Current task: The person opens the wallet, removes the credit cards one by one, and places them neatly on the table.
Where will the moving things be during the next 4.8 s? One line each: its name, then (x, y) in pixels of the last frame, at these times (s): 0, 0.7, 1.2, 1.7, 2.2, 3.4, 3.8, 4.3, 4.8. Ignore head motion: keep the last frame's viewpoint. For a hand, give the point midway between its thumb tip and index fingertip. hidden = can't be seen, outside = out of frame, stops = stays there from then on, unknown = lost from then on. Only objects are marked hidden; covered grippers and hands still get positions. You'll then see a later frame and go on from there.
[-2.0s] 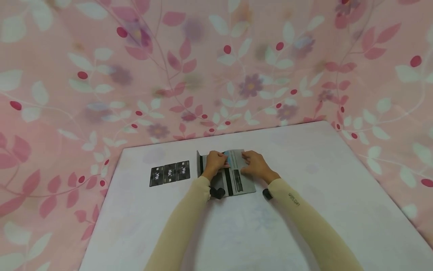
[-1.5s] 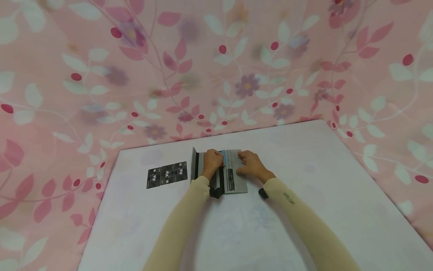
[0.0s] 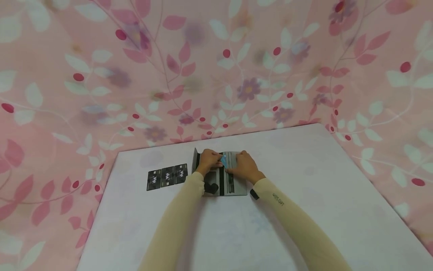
light blue card: (223, 160) (214, 152) (196, 160) (153, 173) (129, 185) (139, 183) stops
left hand: (220, 156) (207, 146) (189, 153) (144, 166) (121, 178) (132, 178) (135, 187) (137, 185) (170, 164)

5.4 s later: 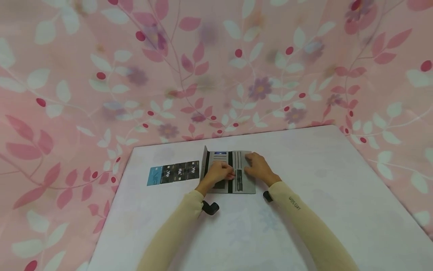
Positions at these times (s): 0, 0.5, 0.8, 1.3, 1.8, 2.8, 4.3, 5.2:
black VIP card: (239, 180) (239, 180) (239, 180) (238, 180) (235, 179) (185, 184) (192, 190) (192, 188)
left hand: (231, 170) (234, 173) (238, 175) (237, 177) (229, 175) (178, 182) (186, 186) (228, 169)

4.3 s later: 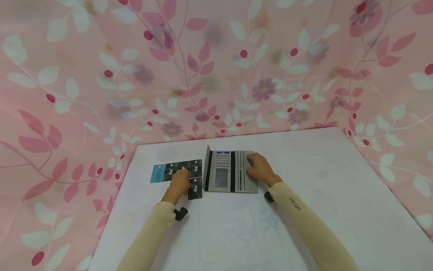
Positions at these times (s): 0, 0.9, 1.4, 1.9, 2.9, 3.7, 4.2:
black VIP card: hidden hidden hidden (240, 180) (241, 179) (237, 179) (230, 175)
left hand: (189, 184) (231, 169) (238, 173) (237, 174) (241, 177) (231, 174) (224, 171)

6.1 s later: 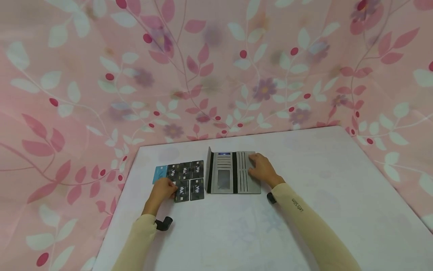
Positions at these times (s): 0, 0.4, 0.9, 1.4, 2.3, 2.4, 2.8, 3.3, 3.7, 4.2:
left hand: (174, 191) (174, 188) (199, 165) (239, 176) (242, 177) (241, 177) (242, 180) (243, 179) (239, 180) (239, 179)

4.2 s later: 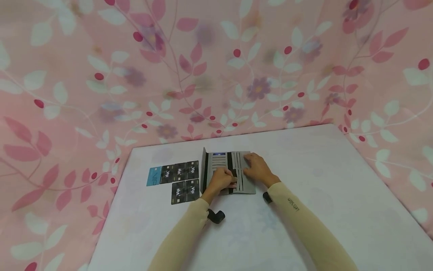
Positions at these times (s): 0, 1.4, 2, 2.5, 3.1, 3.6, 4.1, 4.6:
left hand: (234, 179) (229, 169) (227, 173) (229, 176) (239, 182) (240, 181) (238, 181) (236, 178)
right hand: (244, 163) (243, 161) (243, 161) (243, 161) (245, 162) (244, 162) (244, 162) (239, 172)

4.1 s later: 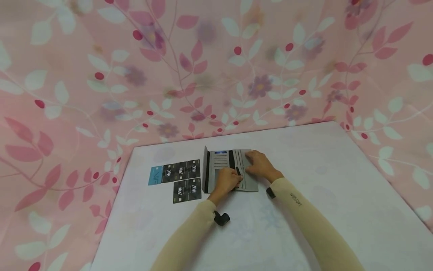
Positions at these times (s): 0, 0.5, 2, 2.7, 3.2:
plain black card: hidden (237, 177) (237, 177) (235, 177) (226, 176)
left hand: (240, 180) (238, 177) (234, 177) (234, 178) (221, 174)
right hand: (246, 160) (241, 171) (241, 176) (242, 169) (242, 168)

